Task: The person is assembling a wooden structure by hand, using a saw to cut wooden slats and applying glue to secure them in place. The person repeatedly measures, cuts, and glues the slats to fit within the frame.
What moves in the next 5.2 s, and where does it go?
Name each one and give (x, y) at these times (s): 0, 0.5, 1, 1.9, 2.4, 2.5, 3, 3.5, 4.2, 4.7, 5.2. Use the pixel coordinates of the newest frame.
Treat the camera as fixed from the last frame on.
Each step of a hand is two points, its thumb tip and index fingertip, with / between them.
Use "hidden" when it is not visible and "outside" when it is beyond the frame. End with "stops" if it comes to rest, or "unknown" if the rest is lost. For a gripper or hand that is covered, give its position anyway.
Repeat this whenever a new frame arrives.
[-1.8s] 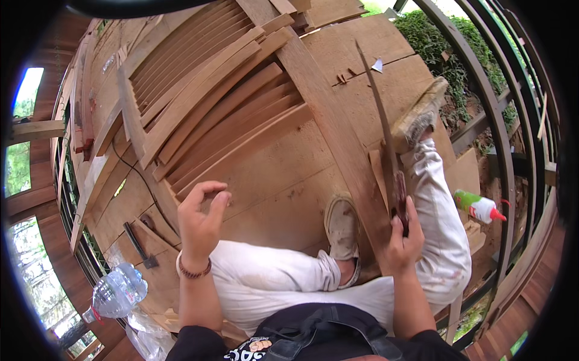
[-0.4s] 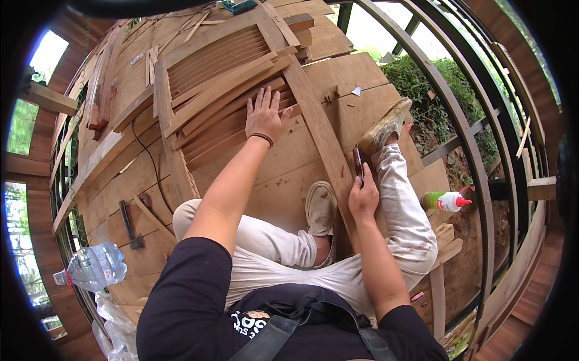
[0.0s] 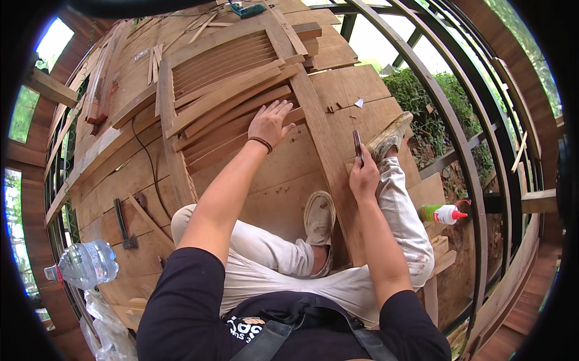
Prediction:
hand saw: (356, 134) (355, 132) (348, 131) (332, 101) (329, 101) (328, 100) (324, 95) stops
thin wooden slat: (244, 143) (246, 149) (248, 154) (250, 151) (248, 152) (247, 151) (246, 152) (245, 151) (250, 150) stops
left hand: (294, 126)/(290, 104) (297, 135)/(292, 114) (296, 148)/(296, 128) (301, 126)/(290, 106) (299, 116)/(292, 103) (298, 115)/(292, 101) (295, 117)/(291, 100) (297, 115)/(290, 98) (295, 137)/(295, 106) (295, 124)/(297, 102) (298, 123)/(300, 102)
right hand: (358, 158)/(362, 144) (359, 155)/(363, 144) (353, 155)/(357, 142) (343, 129)/(349, 123) (323, 128)/(331, 138) (322, 127)/(331, 137) (322, 128)/(331, 139) (321, 128)/(332, 138) (325, 128)/(338, 133) (325, 127)/(339, 135) (326, 126)/(338, 138)

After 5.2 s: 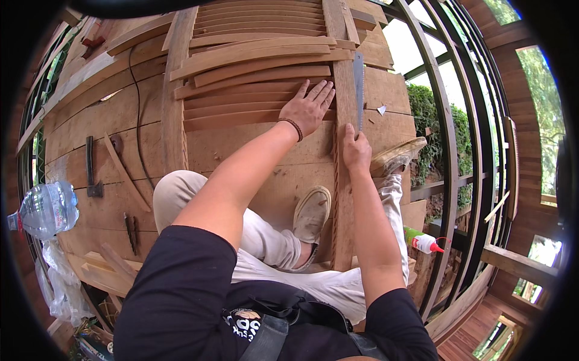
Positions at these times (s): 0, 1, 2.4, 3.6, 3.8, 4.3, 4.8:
left hand: (322, 109)/(331, 89) (317, 114)/(319, 121) (325, 109)/(326, 108) (268, 105)/(283, 125) (268, 103)/(283, 122) (210, 107)/(222, 114) (206, 111)/(224, 119)
right hand: (349, 124)/(352, 138) (349, 123)/(355, 137) (352, 126)/(358, 141) (351, 127)/(358, 140) (349, 125)/(357, 138) (296, 117)/(295, 132) (295, 106)/(290, 122)

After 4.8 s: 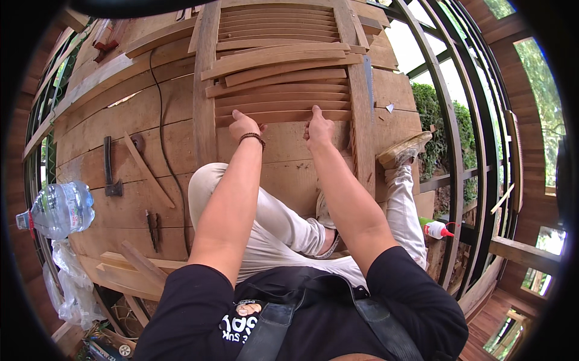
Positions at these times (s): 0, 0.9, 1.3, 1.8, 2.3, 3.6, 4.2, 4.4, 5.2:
thin wooden slat: (273, 58) (273, 58) (273, 58) (273, 58) (273, 58) (282, 46) (316, 127) (312, 127) (294, 131)
left hand: (233, 109)/(250, 117) (235, 114)/(249, 121) (237, 110)/(252, 116) (261, 107)/(273, 115) (279, 101)/(284, 106) (266, 52)/(265, 49) (310, 138)/(309, 125) (306, 135)/(307, 125) (297, 140)/(296, 128)
right hand: (315, 105)/(312, 120) (316, 110)/(314, 121) (317, 107)/(315, 117) (322, 129)/(323, 137) (368, 185)/(382, 179) (368, 182)/(367, 188) stops

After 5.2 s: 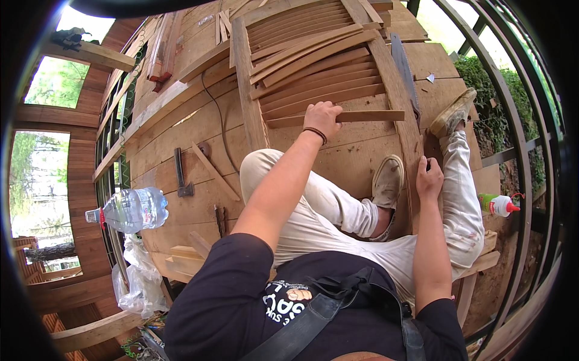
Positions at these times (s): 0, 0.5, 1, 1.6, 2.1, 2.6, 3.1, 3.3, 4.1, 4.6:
thin wooden slat: (337, 116) (332, 115) (332, 113) (330, 109) (328, 103) (330, 105) (335, 105) (327, 102) (331, 103) (328, 109)
left hand: (342, 125)/(338, 114) (334, 123)/(332, 112) (335, 122)/(330, 110) (338, 118)/(330, 105) (334, 112)/(329, 97) (334, 113)/(334, 93) (337, 109)/(343, 92) (332, 107)/(338, 91) (345, 110)/(348, 89) (364, 106)/(366, 91)
right hand: (424, 157)/(425, 163) (423, 157)/(425, 163) (423, 157)/(425, 163) (423, 156)/(425, 162) (423, 157)/(424, 163) (420, 154)/(422, 161) (419, 168)/(423, 168) (411, 173)/(412, 174) (494, 242)/(499, 244) (449, 276)/(449, 286)

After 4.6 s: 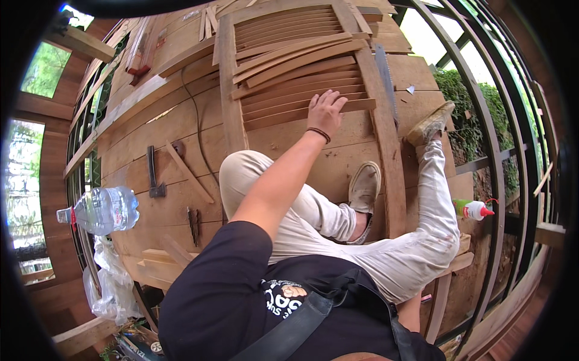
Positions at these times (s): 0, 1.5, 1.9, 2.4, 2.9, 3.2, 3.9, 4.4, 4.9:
thick wooden block: (457, 264) (404, 177) (418, 175) (416, 172) (413, 175) (403, 175) (407, 176) (454, 184) (457, 274)
thin wooden slat: (309, 113) (310, 112) (312, 112) (312, 111) (312, 111) (310, 112) (308, 112) (309, 110) (314, 99)
left hand: (346, 112)/(349, 97) (342, 114)/(345, 100) (341, 113)/(344, 100) (340, 114)/(344, 101) (339, 113)/(343, 100) (340, 113)/(343, 100) (337, 113)/(341, 101) (337, 108)/(344, 88) (339, 99)/(339, 84)
right hand: (425, 277)/(425, 286) (402, 240)/(430, 212) (404, 237)/(432, 210) (404, 237)/(431, 207) (401, 238)/(428, 207) (400, 238)/(427, 206) (397, 239)/(424, 208) (413, 239)/(446, 221) (433, 271)/(439, 282)

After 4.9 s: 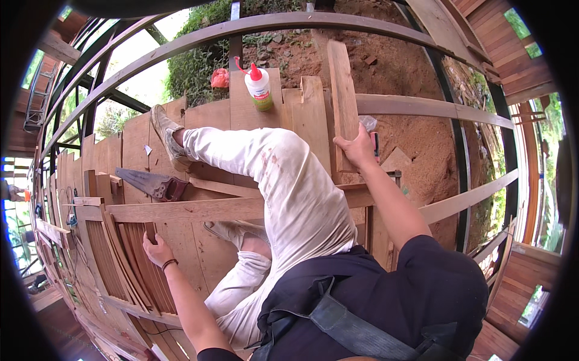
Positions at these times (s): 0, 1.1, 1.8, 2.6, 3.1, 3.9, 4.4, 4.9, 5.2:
hand saw: (152, 184) (152, 184) (142, 180) (127, 188) (170, 223) (184, 232) (186, 231) (189, 230) (172, 233)
thick wooden block: (344, 104) (134, 161) (135, 156) stops
thin wooden slat: (157, 257) (168, 267) stops
left hand: (156, 235)/(144, 232) (167, 229)/(160, 233) (169, 225)/(160, 230) (161, 227)/(156, 227) (148, 220)/(155, 219) (149, 216)/(156, 218) stops
right hand: (334, 140)/(356, 122) (153, 173)/(155, 149) (185, 184)/(175, 185) (160, 171)/(164, 170) (231, 222)/(235, 220) (251, 230)/(252, 227) (252, 230)/(254, 227) (254, 228)/(254, 226) (236, 238)/(227, 222)

